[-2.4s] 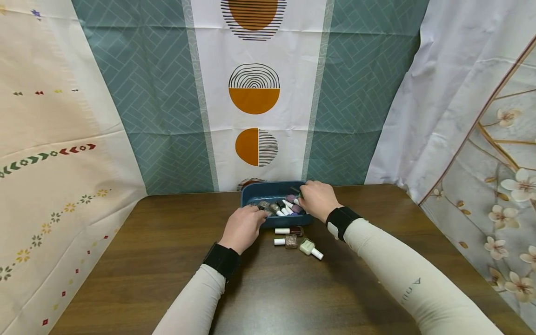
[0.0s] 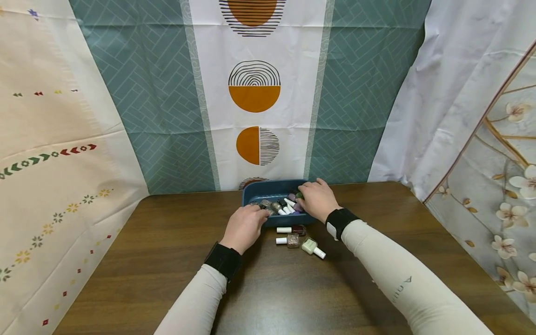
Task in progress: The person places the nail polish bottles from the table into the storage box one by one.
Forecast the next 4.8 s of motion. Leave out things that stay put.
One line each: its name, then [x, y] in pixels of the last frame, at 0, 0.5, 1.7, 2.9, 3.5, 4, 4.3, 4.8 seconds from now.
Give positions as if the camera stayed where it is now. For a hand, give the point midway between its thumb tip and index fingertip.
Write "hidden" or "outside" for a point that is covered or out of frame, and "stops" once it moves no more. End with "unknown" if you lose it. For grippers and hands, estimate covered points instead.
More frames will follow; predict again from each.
right hand: [297, 195] [301, 196] [303, 215] [307, 228] [307, 241] [309, 249] [311, 252] [314, 252]

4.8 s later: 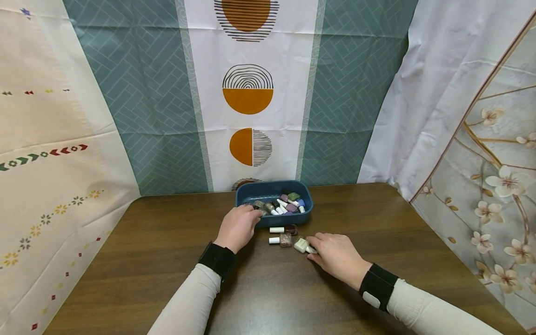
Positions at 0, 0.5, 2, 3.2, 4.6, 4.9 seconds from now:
pale green nail polish bottle: [304, 246] [304, 246] [303, 233] [295, 202] [291, 202] [291, 204]
right hand: [306, 250] [311, 252] [310, 238] [302, 207] stops

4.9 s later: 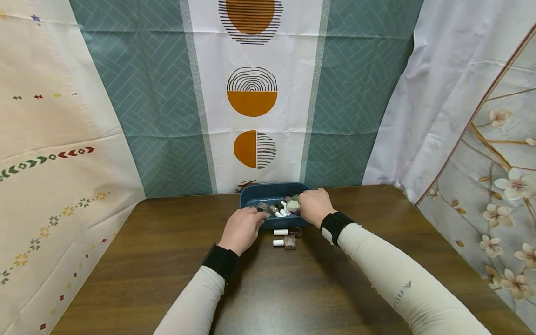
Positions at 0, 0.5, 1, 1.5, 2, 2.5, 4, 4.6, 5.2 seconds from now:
right hand: [302, 209] [301, 210] [298, 211] [296, 205] [298, 208] [297, 218] [286, 244] stops

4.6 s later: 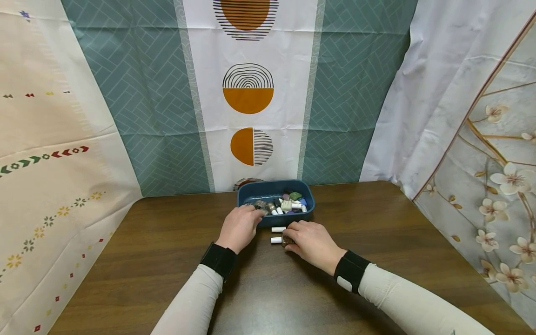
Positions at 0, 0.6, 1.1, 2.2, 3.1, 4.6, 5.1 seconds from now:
pink-brown glitter nail polish bottle: [285, 240] [284, 240] [284, 241] [284, 242] [290, 238] [290, 201] [285, 201]
right hand: [282, 243] [282, 243] [281, 243] [281, 245] [288, 240] [287, 206] [281, 207]

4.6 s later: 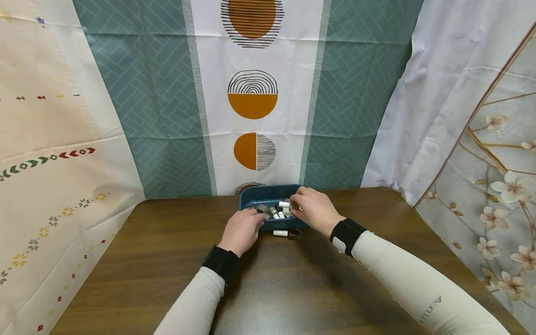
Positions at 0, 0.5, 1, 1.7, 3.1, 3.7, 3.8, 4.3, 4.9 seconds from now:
pink-brown glitter nail polish bottle: [292, 205] [287, 205] [285, 207] [285, 210] [285, 213] stops
right hand: [289, 210] [284, 211] [282, 213] [282, 216] [280, 215] [281, 208] [281, 208] [283, 212] [287, 225]

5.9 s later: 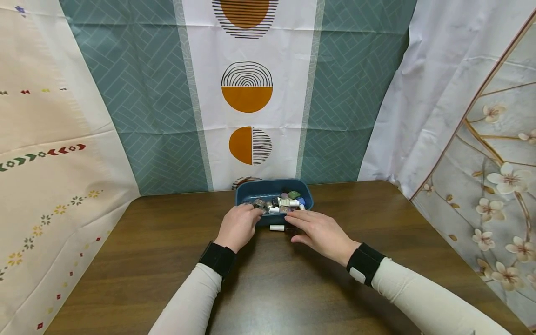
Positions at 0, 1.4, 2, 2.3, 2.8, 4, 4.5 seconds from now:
dark red nail polish bottle: [287, 228] [287, 228] [288, 232] [288, 231] [288, 232] [291, 234] [294, 218]
right hand: [286, 231] [285, 236] [284, 237] [285, 236] [285, 235] [289, 237] [291, 221]

